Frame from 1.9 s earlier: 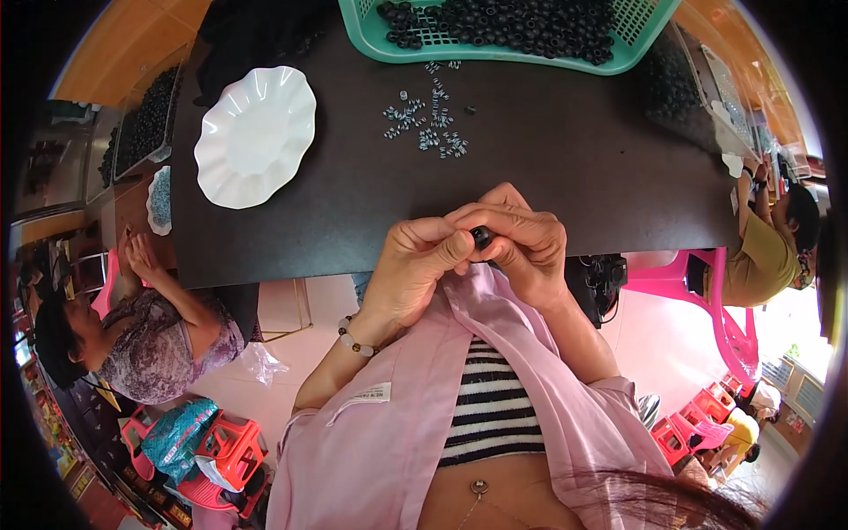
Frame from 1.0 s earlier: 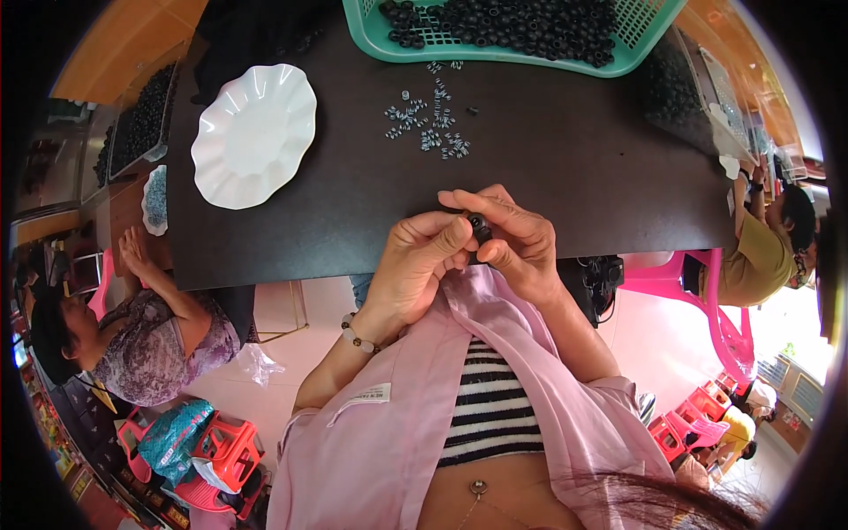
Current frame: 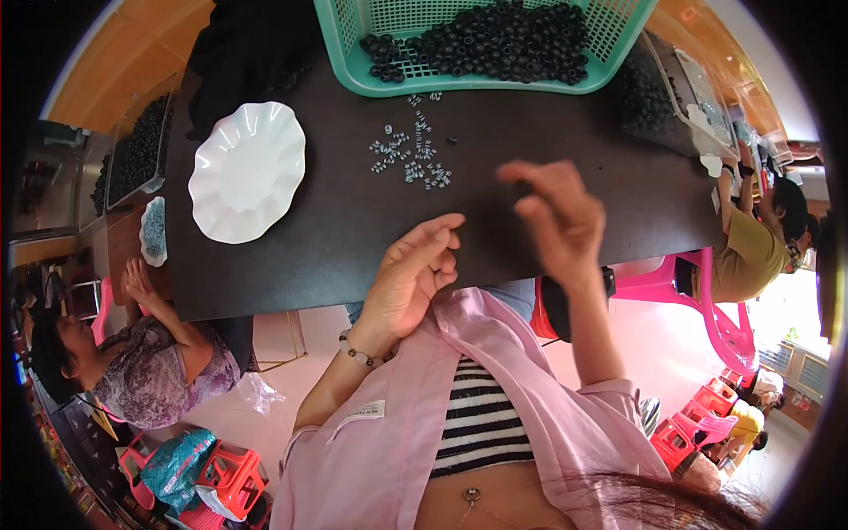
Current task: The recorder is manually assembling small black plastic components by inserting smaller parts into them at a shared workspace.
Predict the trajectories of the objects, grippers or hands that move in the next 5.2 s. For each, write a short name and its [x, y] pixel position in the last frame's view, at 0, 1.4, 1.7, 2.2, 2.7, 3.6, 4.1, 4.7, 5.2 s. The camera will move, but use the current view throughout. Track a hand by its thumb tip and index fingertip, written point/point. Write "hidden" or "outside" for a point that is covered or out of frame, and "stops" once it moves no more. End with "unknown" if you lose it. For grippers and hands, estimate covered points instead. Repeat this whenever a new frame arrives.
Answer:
round black plastic housing: hidden hidden hidden [482, 96] [438, 215] [432, 223] [426, 227] [432, 235] [415, 229]
left hand: [443, 233]/[460, 227] [424, 240]/[445, 230] [420, 241]/[443, 231] [423, 238]/[444, 230] [414, 212]/[439, 202] [407, 219]/[436, 219] [407, 222]/[430, 229] [414, 231]/[442, 235] [396, 228]/[422, 229]
right hand: [525, 197]/[519, 175] [502, 54]/[494, 45] [488, 47]/[484, 33] [484, 109]/[480, 88] [444, 229]/[450, 204] [443, 235]/[440, 209] [442, 241]/[433, 213] [441, 244]/[436, 220] [450, 225]/[444, 198]

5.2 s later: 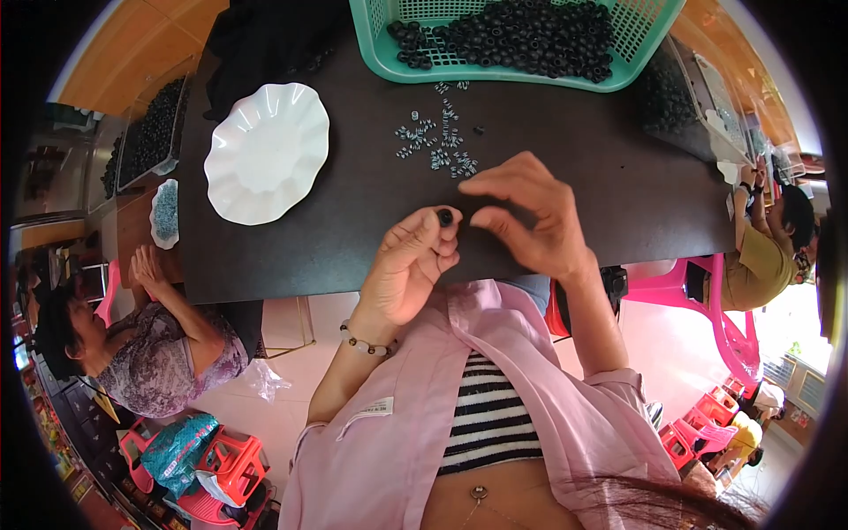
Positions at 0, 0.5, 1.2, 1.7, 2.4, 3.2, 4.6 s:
round black plastic housing: [444, 217] [406, 204] [411, 206] [414, 207] [445, 223] [433, 217] [432, 220]
small metal spring: hidden [475, 168] [475, 168] [480, 169] [451, 225] [433, 218] [432, 221]
small metal spring: hidden hidden hidden [486, 152] [486, 152] [519, 147] [501, 155]
left hand: [425, 215]/[451, 217] [387, 203]/[412, 207] [393, 205]/[421, 206] [395, 206]/[425, 206] [430, 224]/[450, 214] [418, 219]/[446, 213] [414, 219]/[444, 213]
right hand: [480, 215]/[475, 187] [510, 164]/[501, 150] [498, 170]/[493, 160] [497, 172]/[494, 162] [470, 228]/[470, 217] [529, 141]/[530, 129] [493, 135]/[492, 122]

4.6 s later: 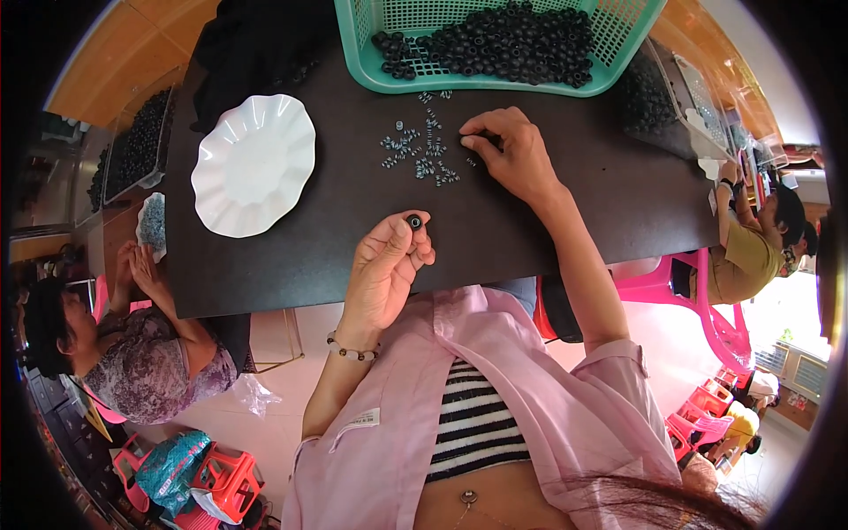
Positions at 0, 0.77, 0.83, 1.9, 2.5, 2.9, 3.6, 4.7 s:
round black plastic housing: [415, 223] [413, 219] [413, 219] hidden hidden [415, 218] [452, 215] [461, 234]
small black plastic plunger: [462, 135] [481, 140] [476, 144] [490, 137] [474, 141] [476, 148] [477, 207] [471, 234]
small metal spring: [415, 223] [413, 219] [414, 219] hidden hidden [415, 218] [454, 214] hidden
right hand: [472, 140]/[471, 127] [493, 140]/[489, 135] [487, 142]/[485, 137] [498, 135]/[493, 130] [484, 138]/[479, 133] [485, 144]/[480, 137] [484, 207]/[483, 199] [469, 245]/[453, 210]

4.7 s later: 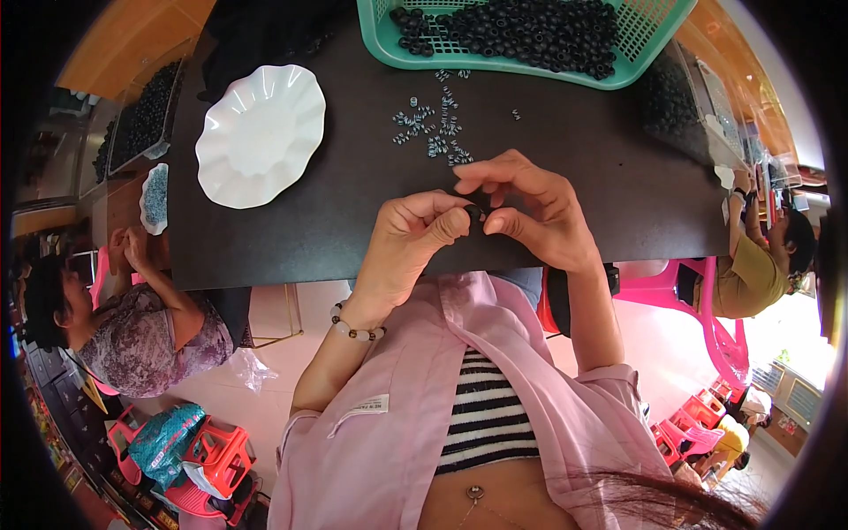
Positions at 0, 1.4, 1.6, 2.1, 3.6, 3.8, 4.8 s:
round black plastic housing: [474, 216] [486, 225] [521, 184] hidden hidden hidden hidden
small metal spring: [515, 114] [515, 114] [515, 114] [515, 114] [463, 64] hidden hidden
left hand: [462, 213]/[473, 205] [477, 225]/[490, 227] [461, 204]/[483, 203] [425, 202]/[444, 195] stops
right hand: [482, 228]/[467, 190] [479, 236]/[469, 210] [523, 192]/[518, 166] [718, 98]/[722, 88] [477, 73]/[470, 65] [479, 38]/[469, 27] [461, 38]/[459, 31]

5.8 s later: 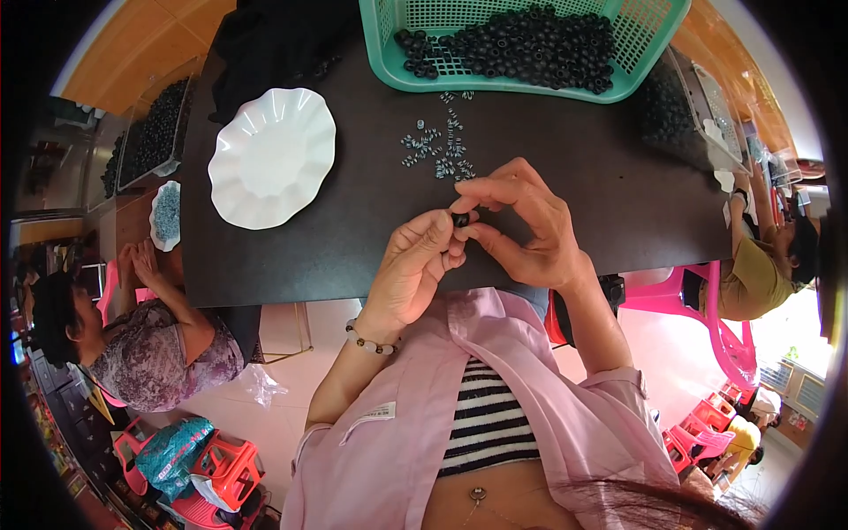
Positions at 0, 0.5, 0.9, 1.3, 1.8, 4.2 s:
round black plastic housing: [460, 220] [459, 220] [468, 223] [433, 215] [436, 213] [447, 225]
small metal spring: hidden hidden hidden hidden [473, 180] [447, 225]
left hand: [437, 214]/[467, 216] [440, 219]/[467, 217] [449, 222]/[472, 219] [418, 215]/[443, 213] [419, 215]/[444, 213] [433, 227]/[456, 224]
right hand: [474, 228]/[465, 187] [473, 226]/[463, 184] [482, 230]/[473, 196] [511, 181]/[505, 165] [489, 186]/[487, 174] [449, 56]/[447, 48]

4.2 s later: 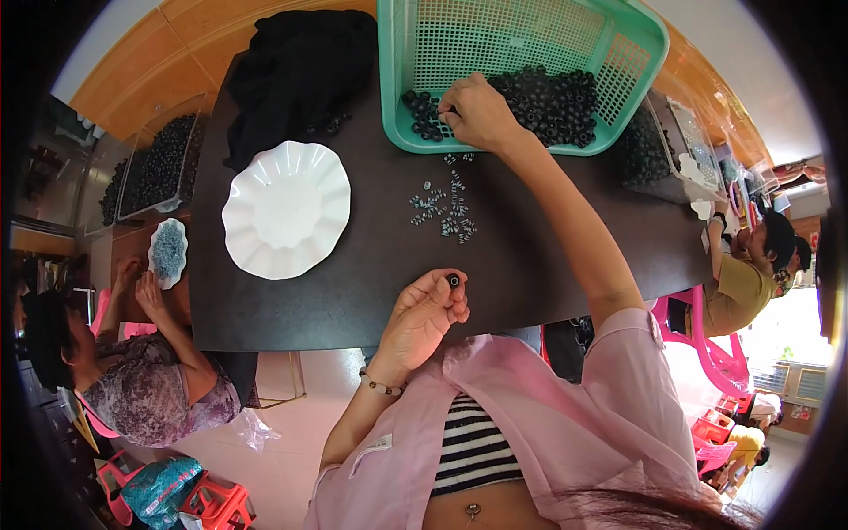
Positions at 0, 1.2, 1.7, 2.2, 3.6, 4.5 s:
round black plastic housing: [453, 280] [461, 280] [461, 275] [463, 277] [483, 319] [492, 317]
small black plastic plunger: hidden [503, 242] [481, 272] [471, 277] [492, 317] [500, 316]
left hand: [441, 282]/[461, 278] [449, 280]/[467, 278] [447, 276]/[468, 276] [447, 279]/[467, 279] [478, 315]/[481, 314] [489, 322]/[489, 321]
right hand: [449, 116]/[446, 109] [512, 242]/[504, 233] [489, 276]/[488, 265] [480, 282]/[480, 270] [498, 328]/[475, 306] [501, 325]/[481, 305]

